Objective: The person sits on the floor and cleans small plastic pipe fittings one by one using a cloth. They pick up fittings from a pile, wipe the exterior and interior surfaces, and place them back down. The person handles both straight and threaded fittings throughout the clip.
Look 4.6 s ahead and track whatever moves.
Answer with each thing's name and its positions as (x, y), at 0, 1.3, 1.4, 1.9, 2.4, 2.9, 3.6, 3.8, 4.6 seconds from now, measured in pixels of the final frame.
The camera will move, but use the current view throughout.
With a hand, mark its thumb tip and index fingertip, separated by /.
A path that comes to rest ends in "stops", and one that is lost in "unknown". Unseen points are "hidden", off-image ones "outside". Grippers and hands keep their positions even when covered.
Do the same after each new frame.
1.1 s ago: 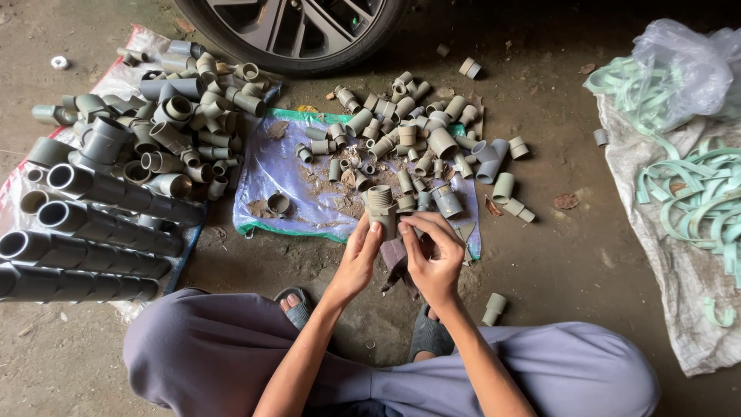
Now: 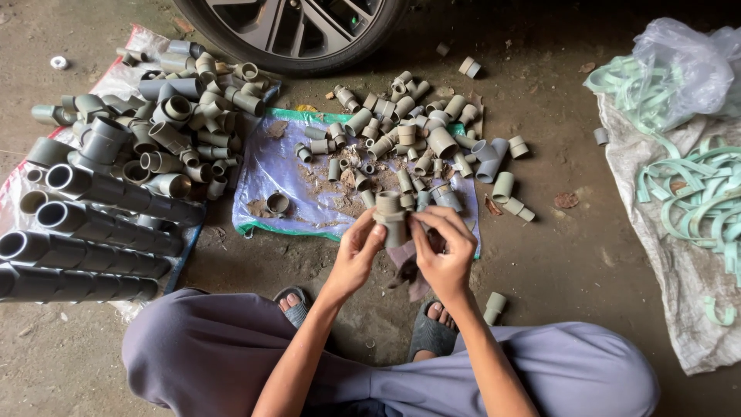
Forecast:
gray threaded pipe fitting: (390, 217) (377, 216) (374, 217) (390, 217) (388, 213) (391, 216) (392, 219) (391, 221) (389, 216)
mauve cleaning cloth: (405, 264) (396, 269) (398, 268) (399, 270) (423, 253) (407, 265) stops
left hand: (385, 225)/(392, 199) (374, 221)/(380, 195) (365, 221)/(381, 194) (369, 220)/(376, 193) (382, 228)/(380, 194) (380, 229)/(382, 195) (379, 226)/(387, 197) (397, 240)/(393, 205) (389, 233)/(392, 209)
right hand: (414, 218)/(412, 217) (393, 229)/(390, 227) (395, 224)/(394, 225) (408, 226)/(405, 226) (399, 230)/(396, 226) (409, 229)/(406, 228) (417, 223)/(415, 223) (414, 226)/(413, 227) (411, 227)/(410, 228)

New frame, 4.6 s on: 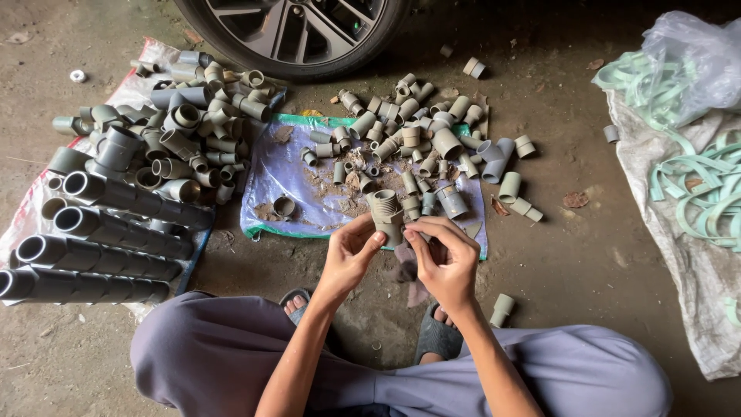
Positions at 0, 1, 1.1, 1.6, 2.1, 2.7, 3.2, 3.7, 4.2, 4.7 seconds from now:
gray threaded pipe fitting: (387, 215) (381, 210) (375, 206) (354, 198) (371, 206) (359, 200) (366, 210) (365, 212) (384, 217) (384, 218)
mauve cleaning cloth: (409, 264) (443, 228) (447, 226) (407, 245) (393, 245) (423, 266) (405, 263) (398, 259) (418, 239) (417, 259)
left hand: (388, 233)/(391, 209) (394, 244)/(399, 227) (390, 234)/(391, 223) (379, 229)/(372, 225) (402, 246)/(388, 237) (360, 227)/(372, 221) (360, 229)/(348, 208) (359, 227)/(346, 200) (385, 233)/(375, 199) (386, 238)/(374, 202)
right hand: (408, 227)/(407, 227) (483, 212)/(506, 175) (498, 205)/(529, 170) (444, 229)/(430, 216) (396, 249)/(399, 236) (422, 239)/(425, 233) (439, 238)/(438, 254) (415, 268)/(407, 251) (442, 212)/(444, 227) (425, 228)/(432, 218)

